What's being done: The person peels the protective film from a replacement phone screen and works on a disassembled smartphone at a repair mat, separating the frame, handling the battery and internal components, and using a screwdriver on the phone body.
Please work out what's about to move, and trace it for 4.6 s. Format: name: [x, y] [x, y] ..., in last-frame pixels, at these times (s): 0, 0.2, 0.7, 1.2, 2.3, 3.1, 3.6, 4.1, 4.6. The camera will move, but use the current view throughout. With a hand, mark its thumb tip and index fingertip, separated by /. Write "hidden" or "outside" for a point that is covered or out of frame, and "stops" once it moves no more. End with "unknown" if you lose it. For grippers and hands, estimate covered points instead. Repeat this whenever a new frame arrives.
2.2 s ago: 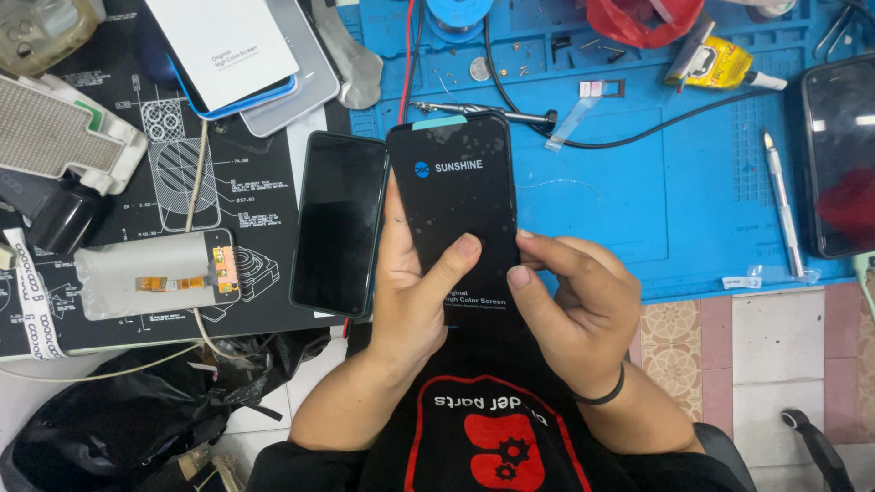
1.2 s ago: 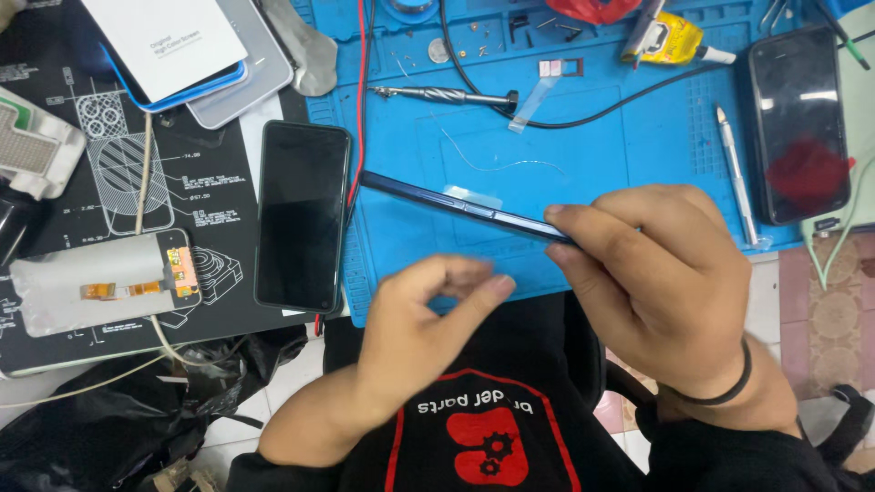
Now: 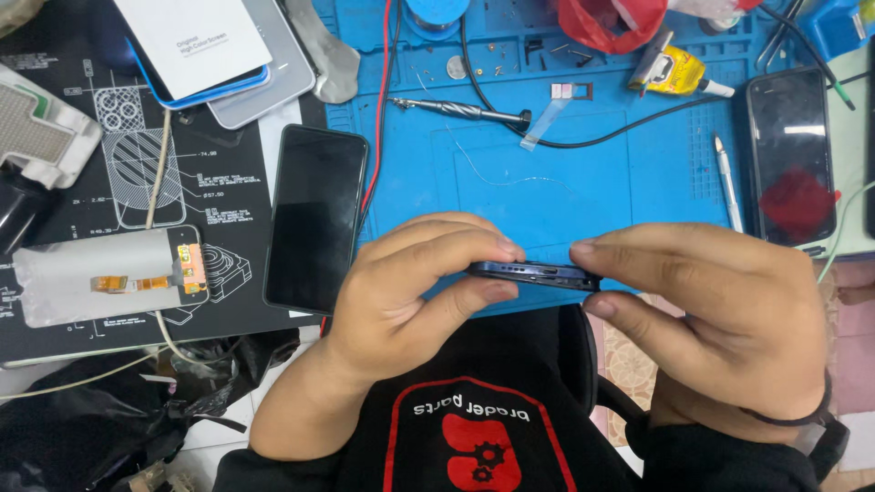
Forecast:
Vivo smartphone without back cover: [533, 275] [523, 269] [519, 277] [525, 263] [474, 276] [437, 246] [412, 232] [439, 238] [522, 334]
left hand: [511, 297]/[507, 251] [505, 298]/[492, 247] [512, 312]/[503, 261] [487, 274]/[499, 232] [474, 277]/[454, 187] [422, 219]/[400, 177] [377, 202]/[361, 160] [425, 266]/[340, 218] [501, 415]/[506, 415]
right hand: [581, 311]/[588, 253] [575, 295]/[587, 250] [561, 303]/[586, 257] [536, 283]/[552, 241] [493, 292]/[565, 296] [469, 323]/[539, 318] [477, 337]/[541, 327] [525, 262]/[552, 243] [587, 268]/[552, 237]

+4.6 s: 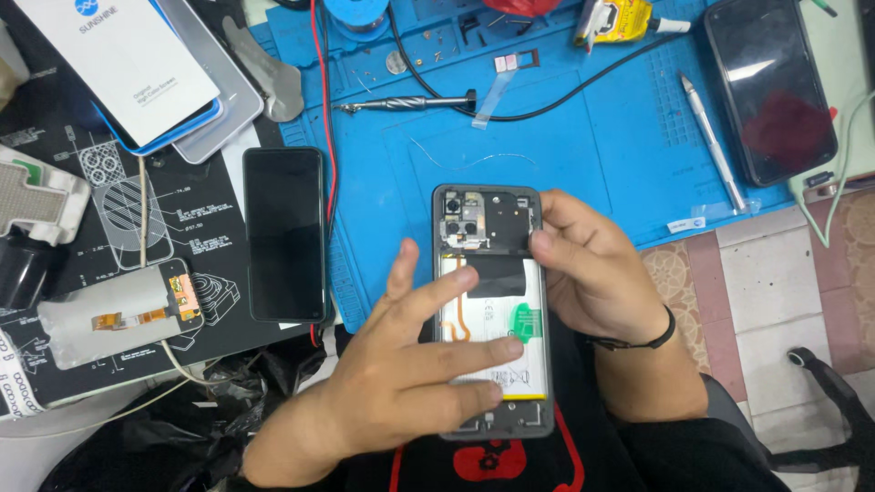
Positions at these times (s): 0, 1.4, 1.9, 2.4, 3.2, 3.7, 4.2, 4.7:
Vivo smartphone without back cover: [492, 309] [492, 245] [500, 307] [495, 310] [482, 323] [486, 317] [481, 221] [499, 228]
left hand: [479, 393]/[481, 392] [464, 280]/[460, 247] [433, 311]/[417, 248] [431, 313]/[414, 263] [492, 322]/[455, 266] [480, 311]/[436, 241] [459, 253]/[452, 220] [498, 263]/[474, 217]
right hand: [552, 232]/[514, 207] [515, 330]/[490, 212] [580, 325]/[473, 298] [588, 316]/[473, 321] [567, 290]/[429, 270] [566, 300]/[445, 252] [553, 249]/[555, 178] [521, 232]/[516, 236]

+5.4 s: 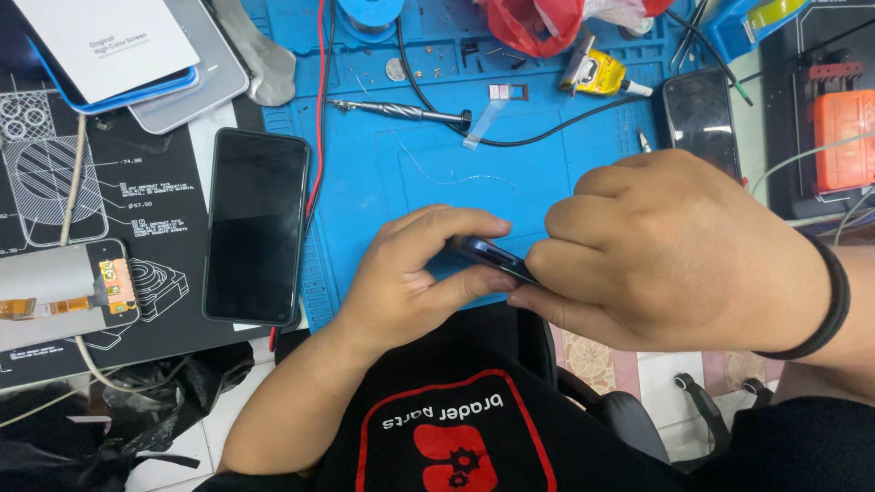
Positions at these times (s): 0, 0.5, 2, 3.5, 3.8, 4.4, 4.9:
Vivo smartphone without back cover: [503, 264] [509, 265] [471, 220] stops
metal precision screwdriver: [401, 111] [401, 111] [401, 111] [492, 271] [503, 288] [494, 182] [457, 177]
left hand: [505, 286]/[501, 231] [498, 282]/[490, 236] [394, 322]/[371, 296] [402, 295]/[321, 225] [414, 309]/[359, 277] [484, 313]/[435, 228] [487, 315]/[438, 222]
right hand: [532, 311]/[590, 275] [538, 300]/[597, 280] [503, 256]/[488, 207] [505, 278]/[486, 260] [513, 293]/[495, 276] [513, 189]/[510, 172] [482, 182]/[476, 165]

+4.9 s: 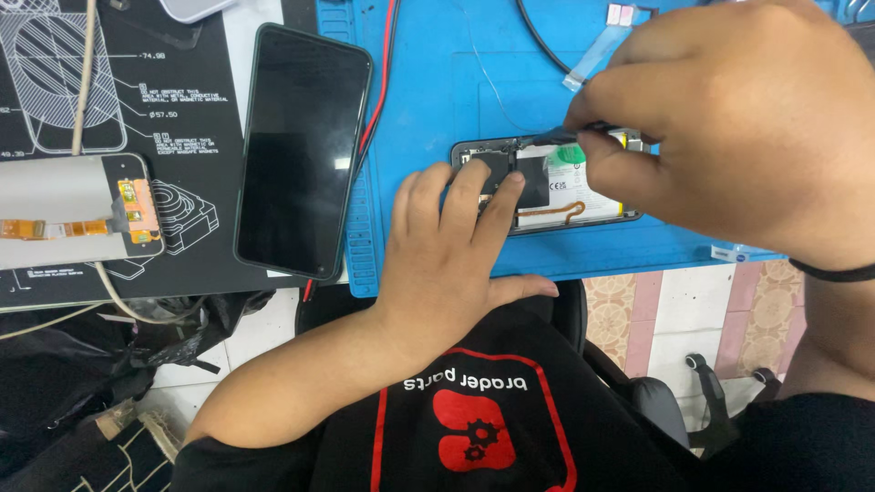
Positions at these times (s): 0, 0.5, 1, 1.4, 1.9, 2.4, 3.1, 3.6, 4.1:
metal precision screwdriver: [563, 134] [518, 137] [520, 137] [516, 135] [525, 139] [649, 184] [646, 227] [638, 206] [543, 134]
left hand: [550, 296]/[515, 183] [545, 308]/[511, 184] [548, 287]/[510, 183] [543, 273]/[493, 188] [528, 254]/[465, 164] [518, 219]/[513, 189] [505, 248]/[499, 230] [514, 263]/[480, 182] [503, 248]/[418, 108]
right hand: [590, 144]/[588, 121] [542, 152]/[591, 110] [553, 162]/[582, 117] [556, 154]/[600, 119] [552, 159]/[598, 122] [651, 210]/[668, 163] [645, 247]/[671, 204] [639, 207]/[656, 185] [576, 139]/[569, 118]

